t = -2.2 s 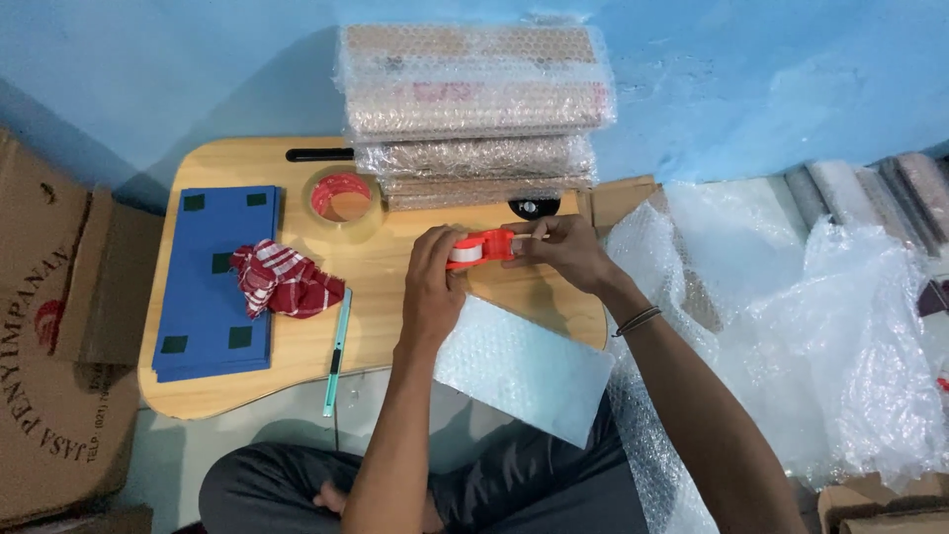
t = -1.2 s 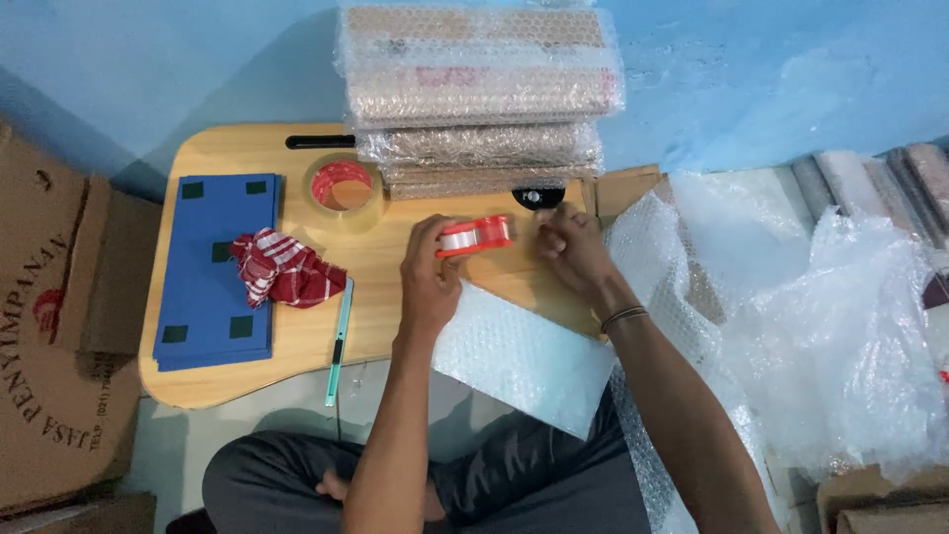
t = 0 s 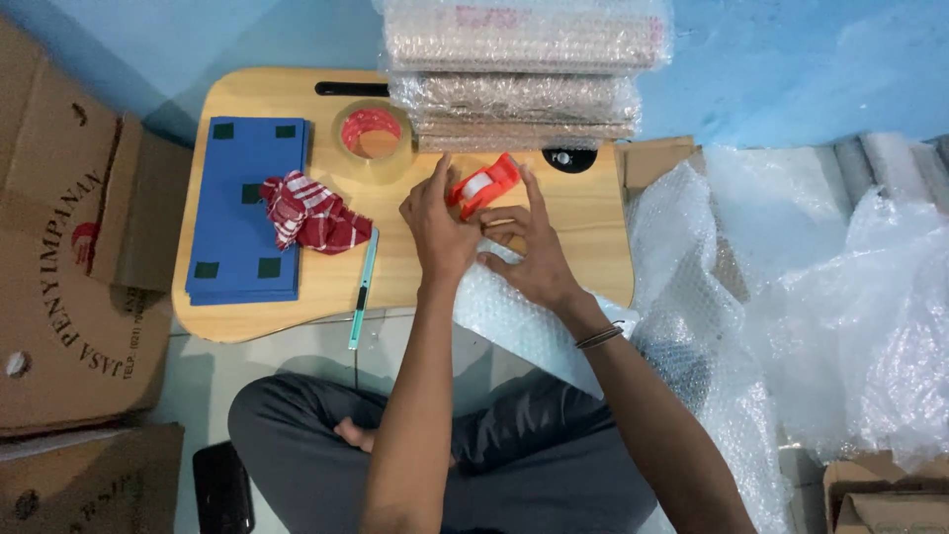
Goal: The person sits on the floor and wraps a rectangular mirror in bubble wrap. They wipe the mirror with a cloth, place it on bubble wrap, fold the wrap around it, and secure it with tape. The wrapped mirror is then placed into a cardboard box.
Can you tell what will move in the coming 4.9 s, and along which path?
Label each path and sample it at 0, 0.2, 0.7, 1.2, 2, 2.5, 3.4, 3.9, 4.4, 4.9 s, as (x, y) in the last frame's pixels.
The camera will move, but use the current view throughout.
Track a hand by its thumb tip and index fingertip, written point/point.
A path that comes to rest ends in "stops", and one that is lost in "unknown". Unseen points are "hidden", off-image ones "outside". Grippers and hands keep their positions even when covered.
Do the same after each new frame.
left hand: (478, 216)/(450, 158) (465, 204)/(439, 158) (504, 181)/(508, 173) (475, 181)/(479, 189) (438, 251)/(444, 254) (450, 250)/(456, 253) (452, 254)/(458, 255) (449, 255)/(435, 245) (453, 254)/(447, 251) (448, 255)/(445, 256)
right hand: (480, 257)/(528, 169) (482, 258)/(525, 171) (484, 258)/(506, 180) (486, 257)/(497, 180) (489, 255)/(462, 228) (473, 270)/(465, 235) (471, 253)/(478, 269) (462, 263)/(474, 268) (462, 268)/(477, 265) (463, 270)/(480, 276)

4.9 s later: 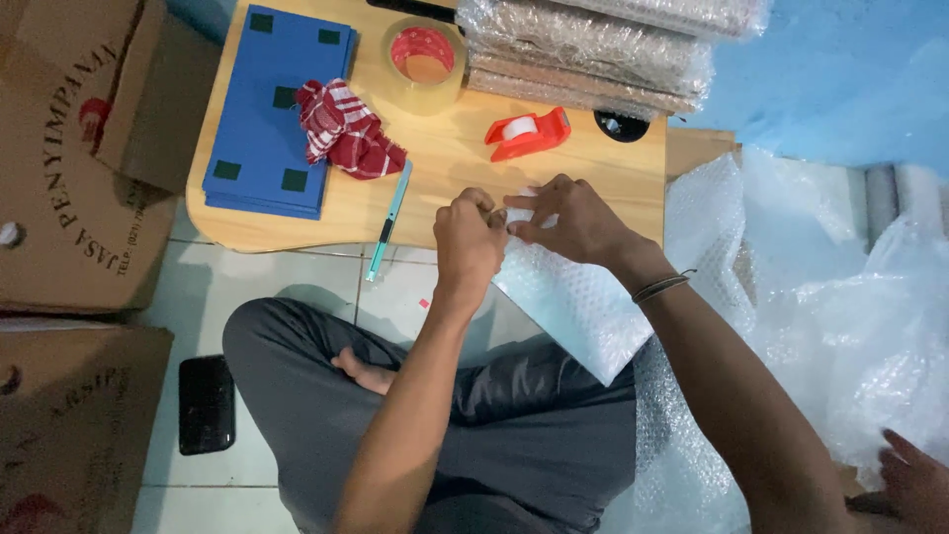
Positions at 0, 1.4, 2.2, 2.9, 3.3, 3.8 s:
bubble-wrapped rectangular mirror: (571, 289) (575, 294) (580, 298) (581, 294) (587, 297) (570, 249)
left hand: (496, 213)/(490, 213) (506, 216)/(498, 222) (522, 239)/(517, 228) (536, 248)/(517, 218) (533, 256)/(516, 223) (509, 236)/(481, 209)
right hand: (512, 230)/(527, 240) (522, 238)/(552, 197) (535, 232)/(543, 194) (573, 198)/(565, 197) (640, 208)/(649, 208) (623, 272)/(652, 264)

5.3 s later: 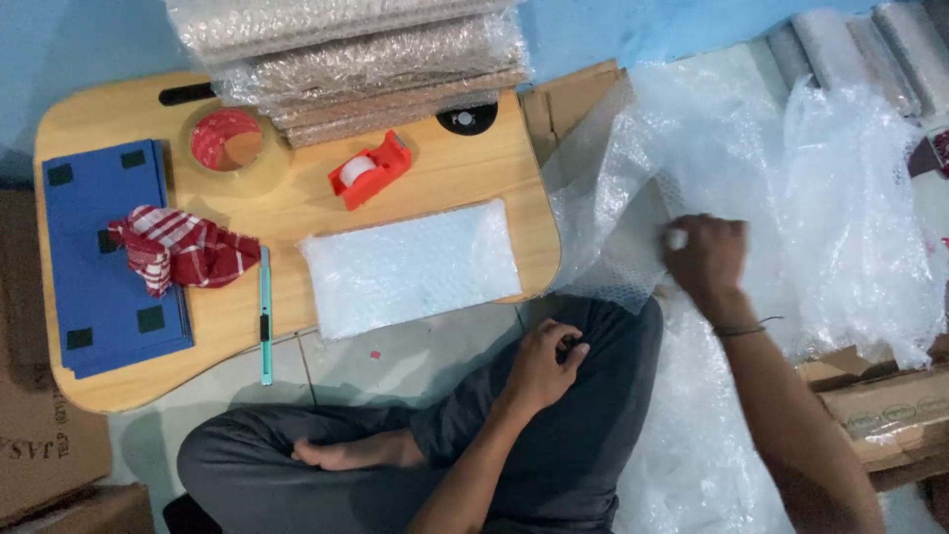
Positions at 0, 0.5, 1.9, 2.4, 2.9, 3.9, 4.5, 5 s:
flattened brown cardboard box: (571, 116) (571, 116) (571, 116) (571, 116) (586, 163) (685, 126) (685, 218) (445, 214)
small cardboard piece: hidden hidden (646, 245) (687, 303) (688, 272) (715, 356) stops
loose bubble wrap sheet: (645, 208) (638, 190) (797, 180) (794, 180) (795, 312) stops
left hand: (584, 344)/(578, 338) (557, 328)/(550, 324) (565, 301)/(561, 278) (621, 335)/(608, 314) (699, 341)/(692, 295) (590, 381)/(591, 347) (694, 507)/(665, 260) (405, 358)/(377, 313)
right hand: (662, 240)/(667, 232) (629, 241)/(633, 228) (840, 243)/(848, 243) outside (549, 277)/(551, 256) (737, 186)/(742, 157) (794, 313)/(850, 271) (596, 267)/(599, 253)

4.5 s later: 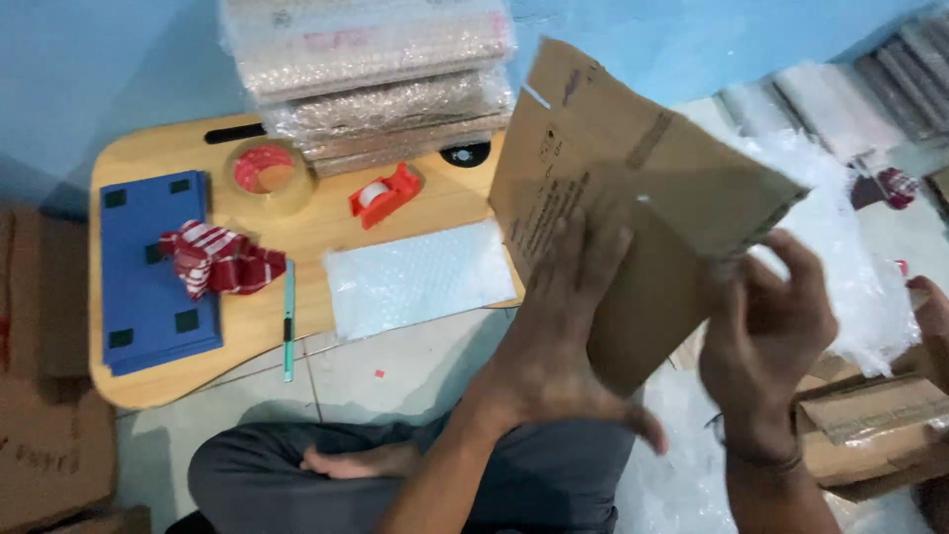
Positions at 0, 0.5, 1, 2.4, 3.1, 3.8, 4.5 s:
red tape dispenser: (384, 194) (384, 194) (384, 194) hidden hidden hidden (415, 182)
bubble-wrapped rectangular mirror: (420, 279) (420, 279) (420, 279) (360, 250) (426, 271) (468, 286) (545, 270)
flattened brown cardboard box: (630, 200) (401, 255) (504, 278) (482, 299) (407, 281) (430, 290) (507, 268)
left hand: (650, 428)/(612, 225) (405, 344)/(381, 305) (477, 421)/(461, 391) (358, 357)/(351, 218) (441, 332)/(445, 245) (383, 243)/(385, 214) (420, 214)/(404, 171)
right hand: (720, 271)/(757, 234) (563, 243)/(566, 233) (604, 281)/(595, 279) (534, 246)/(525, 251) (509, 250)/(508, 231) (537, 276)/(540, 251) (624, 281)/(627, 254)

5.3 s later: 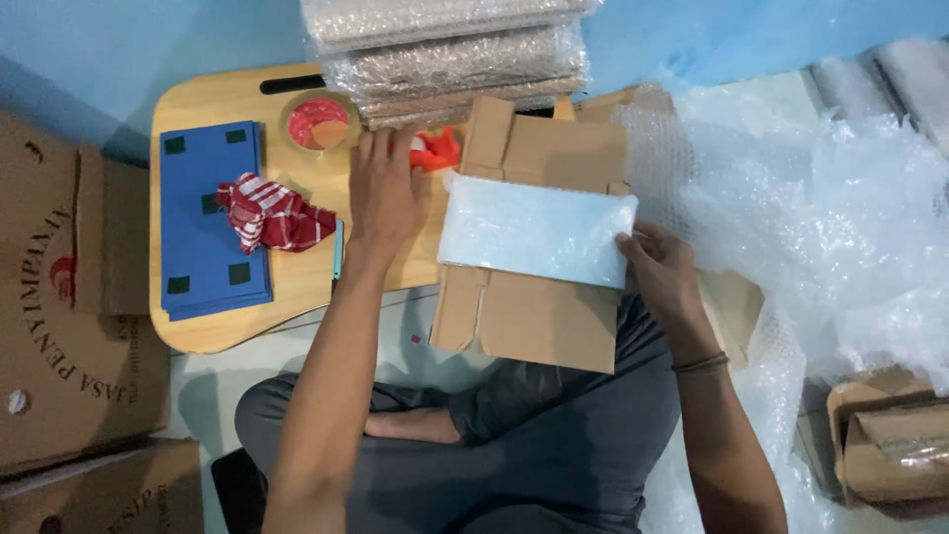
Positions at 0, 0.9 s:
red tape dispenser: (430, 150) (404, 154)
left hand: (417, 176)/(417, 128) (430, 369)/(491, 274)
right hand: (615, 233)/(630, 224) (585, 338)/(575, 272)

